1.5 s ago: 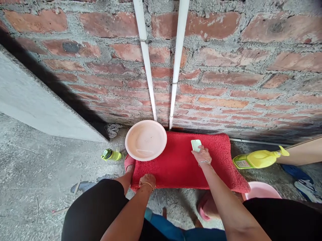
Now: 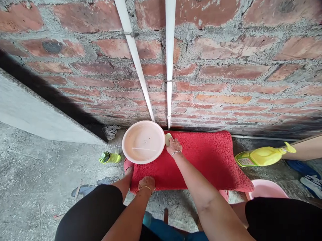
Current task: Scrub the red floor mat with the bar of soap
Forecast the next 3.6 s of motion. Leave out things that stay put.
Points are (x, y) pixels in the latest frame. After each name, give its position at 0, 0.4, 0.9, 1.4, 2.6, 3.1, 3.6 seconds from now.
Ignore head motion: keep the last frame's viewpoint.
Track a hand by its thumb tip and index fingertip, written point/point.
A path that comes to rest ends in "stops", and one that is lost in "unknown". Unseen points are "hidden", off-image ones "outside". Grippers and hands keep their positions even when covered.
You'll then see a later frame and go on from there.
pale green bar of soap: (169, 139) (200, 142) (197, 143) (172, 143) (170, 149) (216, 154) (194, 157)
right hand: (166, 146)/(170, 141) (198, 148)/(203, 143) (193, 149)/(199, 146) (170, 151)/(173, 145) (167, 157)/(170, 151) (210, 158)/(216, 157) (191, 165)/(196, 160)

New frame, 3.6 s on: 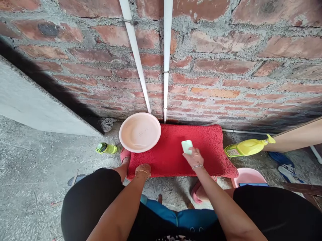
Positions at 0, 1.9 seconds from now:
pale green bar of soap: (187, 147) (214, 154)
right hand: (184, 154)/(189, 150) (206, 158)/(213, 157)

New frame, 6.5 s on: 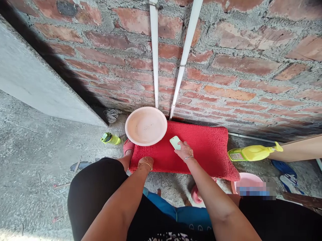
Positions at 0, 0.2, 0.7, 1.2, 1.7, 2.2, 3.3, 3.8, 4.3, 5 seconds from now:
pale green bar of soap: (176, 143) (187, 143) (222, 156) (192, 141) (171, 130) (204, 135) (174, 126) (208, 128) (213, 131) (179, 126)
left hand: (149, 171)/(151, 166) (148, 170)/(150, 165) (150, 170)/(150, 165) (162, 167)/(160, 158) (162, 169)/(162, 153) (163, 167)/(160, 153) (161, 168)/(160, 153) stops
right hand: (176, 150)/(177, 144) (185, 150)/(188, 145) (216, 158)/(221, 158) (188, 146)/(193, 143) (169, 136)/(172, 132) (200, 141)/(205, 138) (174, 133)/(176, 127) (205, 133)/(209, 130) (208, 135)/(214, 134) (179, 133)/(181, 127)

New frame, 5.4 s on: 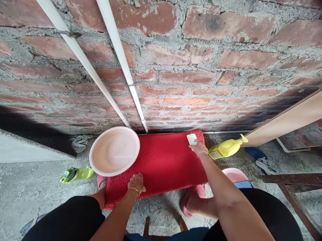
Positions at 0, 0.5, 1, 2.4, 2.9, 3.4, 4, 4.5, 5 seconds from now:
pale green bar of soap: (192, 139) (175, 140) (144, 143) (145, 153) (186, 146) (181, 156) (175, 169) (181, 177) (180, 178)
left hand: (142, 191)/(140, 176) (144, 193)/(141, 174) (143, 193)/(141, 174) (143, 193)/(141, 175) (142, 191)/(140, 177) (143, 191)/(141, 177) (143, 195)/(146, 180) (128, 207)/(131, 191) (123, 207)/(125, 188)
right hand: (189, 146)/(194, 141) (173, 146)/(177, 142) (144, 151)/(145, 145) (143, 161)/(147, 154) (184, 153)/(188, 149) unknown

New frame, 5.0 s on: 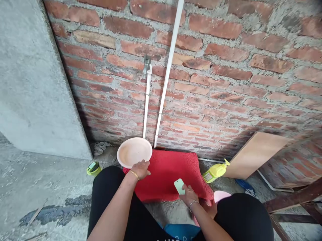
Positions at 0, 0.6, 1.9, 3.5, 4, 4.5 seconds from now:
pale green bar of soap: (180, 182) (179, 182) (199, 187) (181, 179) (204, 185) (199, 184)
left hand: (149, 173)/(149, 166) (149, 182)/(148, 175) (153, 184)/(154, 179) unknown

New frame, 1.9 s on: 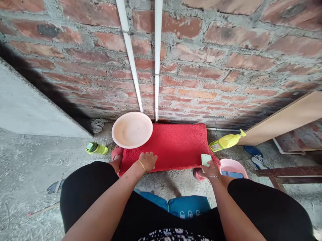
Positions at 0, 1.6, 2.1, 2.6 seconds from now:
pale green bar of soap: (206, 160) (186, 153) (212, 158) (206, 157)
right hand: (200, 164)/(205, 162) (187, 161)/(190, 154) (204, 160)/(211, 160) (203, 163)/(206, 159)

